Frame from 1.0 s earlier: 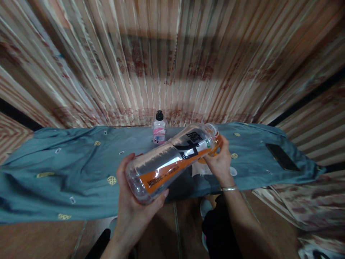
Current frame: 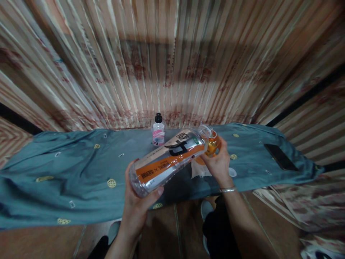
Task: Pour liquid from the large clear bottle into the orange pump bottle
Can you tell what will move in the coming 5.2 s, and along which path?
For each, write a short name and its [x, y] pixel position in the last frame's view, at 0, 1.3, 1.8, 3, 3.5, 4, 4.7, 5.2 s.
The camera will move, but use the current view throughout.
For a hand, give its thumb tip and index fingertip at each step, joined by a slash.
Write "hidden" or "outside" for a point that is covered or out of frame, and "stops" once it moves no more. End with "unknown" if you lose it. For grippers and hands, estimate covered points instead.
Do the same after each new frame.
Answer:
left hand: [163, 184]/[138, 160] [160, 186]/[127, 155] [161, 186]/[124, 157] [158, 185]/[139, 163] [162, 184]/[140, 161] [162, 187]/[133, 161] [163, 185]/[145, 163] [163, 183]/[148, 163]

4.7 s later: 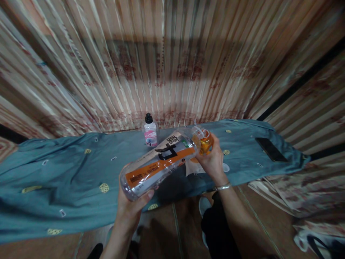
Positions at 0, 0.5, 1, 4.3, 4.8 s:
large clear bottle with orange label: [159, 163] [158, 162] [159, 160] [154, 166] [153, 167]
left hand: [153, 187]/[136, 166] [154, 184]/[139, 165] [152, 184]/[140, 164] [151, 194]/[117, 162] [150, 195]/[115, 162]

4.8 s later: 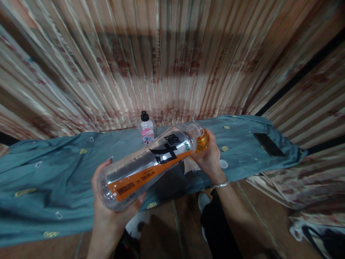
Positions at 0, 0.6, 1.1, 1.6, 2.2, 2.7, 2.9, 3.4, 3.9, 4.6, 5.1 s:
large clear bottle with orange label: [150, 166] [148, 167] [149, 167] [148, 168] [150, 167] [151, 166] [153, 164] [156, 163] [158, 162] [156, 164] [156, 165]
left hand: [147, 195]/[109, 162] [144, 194]/[108, 160] [142, 194]/[106, 159] [145, 191]/[107, 157] [147, 190]/[111, 157] [146, 190]/[111, 162] [149, 191]/[115, 163] [152, 188]/[117, 161] [155, 188]/[121, 159] [153, 189]/[119, 162] [153, 190]/[119, 161]

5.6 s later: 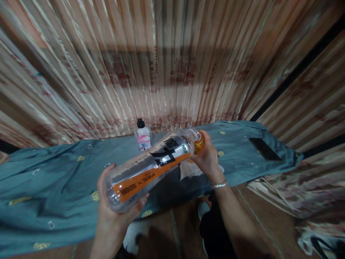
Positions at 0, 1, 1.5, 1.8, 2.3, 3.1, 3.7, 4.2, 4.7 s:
left hand: [143, 187]/[115, 166] [148, 195]/[114, 165] [148, 196]/[111, 164] [148, 194]/[110, 164] [148, 195]/[108, 163] [148, 196]/[108, 163] [149, 195]/[111, 163] [149, 196]/[115, 166] [149, 193]/[117, 165]

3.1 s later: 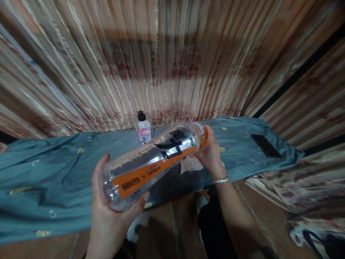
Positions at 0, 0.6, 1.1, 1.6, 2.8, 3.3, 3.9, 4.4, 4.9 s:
large clear bottle with orange label: [150, 165] [151, 165] [153, 164] [154, 164] stops
left hand: [148, 189]/[107, 155] [148, 188]/[110, 155] [149, 189]/[114, 158] [149, 186]/[116, 158] [153, 185]/[121, 155] [150, 184]/[122, 152] [151, 182]/[120, 153] [149, 185]/[118, 152] [150, 185]/[119, 154]

